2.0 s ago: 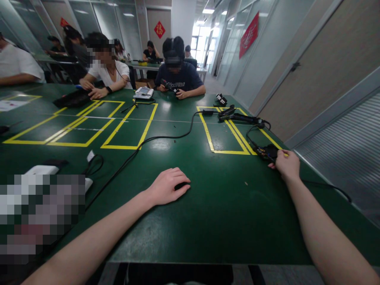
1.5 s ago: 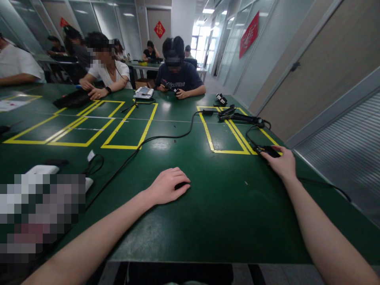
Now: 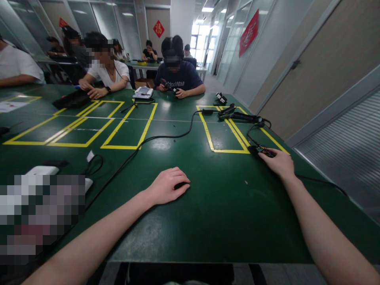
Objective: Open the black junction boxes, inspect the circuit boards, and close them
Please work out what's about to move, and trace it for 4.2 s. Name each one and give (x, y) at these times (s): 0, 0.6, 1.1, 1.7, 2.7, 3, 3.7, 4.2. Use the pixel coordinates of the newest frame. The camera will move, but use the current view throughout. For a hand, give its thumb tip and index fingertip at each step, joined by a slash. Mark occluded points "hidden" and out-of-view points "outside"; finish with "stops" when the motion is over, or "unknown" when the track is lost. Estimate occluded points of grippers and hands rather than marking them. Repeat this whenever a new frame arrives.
black junction box with circuit board and power cord: hidden (196, 193) (197, 188) (196, 187) (193, 180) stops
black junction box lid: hidden (191, 178) (194, 172) (191, 172) (192, 167) (192, 167) (191, 166) (189, 164)
left hand: (189, 185)/(190, 186) (193, 197)/(190, 188) (192, 195)/(193, 178) (189, 189)/(190, 180) (184, 178)/(186, 173) (184, 178)/(186, 169) (183, 185)/(184, 169) (182, 183)/(182, 168)

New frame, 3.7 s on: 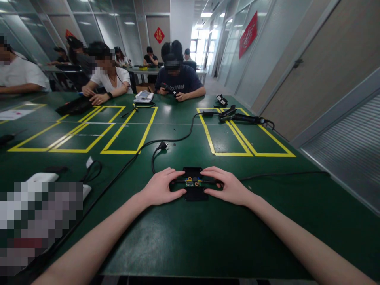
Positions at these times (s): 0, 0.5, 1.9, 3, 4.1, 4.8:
left hand: (184, 190)/(184, 174) (182, 189)/(182, 173) (175, 185)/(171, 188) (176, 180)/(176, 183) (179, 181)/(187, 177) (180, 181)/(187, 178)
right hand: (205, 190)/(199, 176) (207, 181)/(205, 181) (205, 182)/(203, 187) (203, 183)/(202, 185) (205, 178)/(199, 172) (205, 179)/(198, 178)

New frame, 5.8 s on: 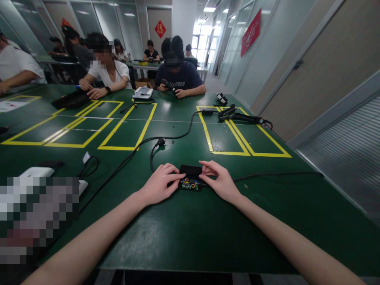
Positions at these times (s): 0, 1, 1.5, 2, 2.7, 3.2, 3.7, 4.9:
black junction box with circuit board and power cord: (190, 184) (190, 185) (190, 186) (191, 186) (190, 186) (190, 185) (191, 186) (196, 192)
black junction box lid: (191, 171) (191, 173) (193, 176) (191, 175) (190, 178) (190, 179) (191, 182) (196, 188)
left hand: (177, 180)/(186, 177) (181, 187)/(186, 178) (183, 190)/(185, 179) (182, 190)/(182, 182) (181, 189)/(178, 182) (180, 191)/(185, 170) (181, 190)/(184, 181) (191, 196)/(192, 188)
right hand: (199, 175)/(197, 166) (200, 177)/(197, 170) (201, 174)/(200, 177) (202, 178)/(202, 183) (202, 181)/(202, 181) (201, 188)/(197, 183) (199, 193)/(196, 185) (195, 195)/(195, 188)

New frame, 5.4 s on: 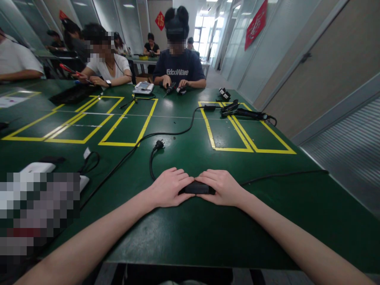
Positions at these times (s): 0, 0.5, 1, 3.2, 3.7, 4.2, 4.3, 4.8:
black junction box with circuit board and power cord: (197, 188) (191, 185) (192, 185) (275, 144) (267, 148) stops
black junction box lid: (197, 185) (191, 182) (192, 181) (275, 142) (267, 146) (271, 144) (273, 145) (273, 148)
left hand: (195, 194)/(192, 185) (194, 188)/(185, 187) (196, 193)/(188, 182) (192, 186)/(195, 180) (192, 186)/(195, 181) stops
right hand: (197, 193)/(195, 185) (202, 190)/(191, 179) (198, 192)/(191, 178) (265, 148)/(275, 141) (261, 152)/(266, 145) (272, 147)/(273, 146) (277, 148)/(276, 148) (264, 148)/(274, 145)

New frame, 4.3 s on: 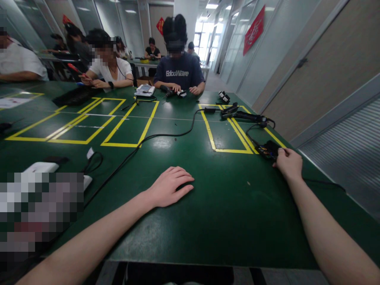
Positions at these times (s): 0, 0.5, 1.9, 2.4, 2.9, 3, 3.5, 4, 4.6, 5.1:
black junction box with circuit board and power cord: (265, 152) (265, 151) (276, 149) (269, 150) (262, 151) (252, 150) (196, 196) (196, 191) (198, 190) (199, 190)
black junction box lid: (272, 147) (272, 150) hidden hidden hidden hidden (196, 182) (195, 180) (196, 178) (196, 177)
left hand: (193, 187)/(195, 183) (193, 188)/(195, 184) (193, 188)/(194, 186) (193, 188)/(194, 186) (193, 188)/(194, 187) (192, 189)/(193, 186) (196, 197)/(192, 189) (195, 205)/(195, 186) stops
right hand: (277, 150)/(275, 150) (264, 150)/(273, 146) (271, 147)/(277, 145) unknown

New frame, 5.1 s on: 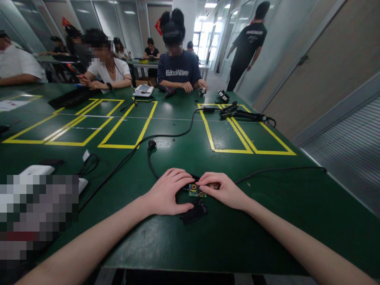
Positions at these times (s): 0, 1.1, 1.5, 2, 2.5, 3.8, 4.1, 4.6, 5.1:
black junction box with circuit board and power cord: (197, 192) (196, 193) (195, 189) (196, 181) (195, 179) (195, 188) (195, 184) stops
black junction box lid: (195, 179) (194, 174) (191, 173) (194, 169) (194, 167) stops
left hand: (192, 207)/(197, 184) (193, 207)/(194, 180) (191, 193)/(190, 184) (183, 181)/(188, 179) (182, 179)/(185, 178) (179, 186)/(175, 190) (180, 185)/(179, 186) (183, 185)/(185, 187) (185, 187)/(184, 188)
right hand: (197, 188)/(196, 191) (198, 197)/(192, 190) (197, 199)/(191, 185) (201, 185)/(196, 180) (204, 176)/(200, 171) (208, 180)/(224, 189) (208, 179)/(222, 189) (207, 180)/(211, 188) (206, 180)/(211, 187)

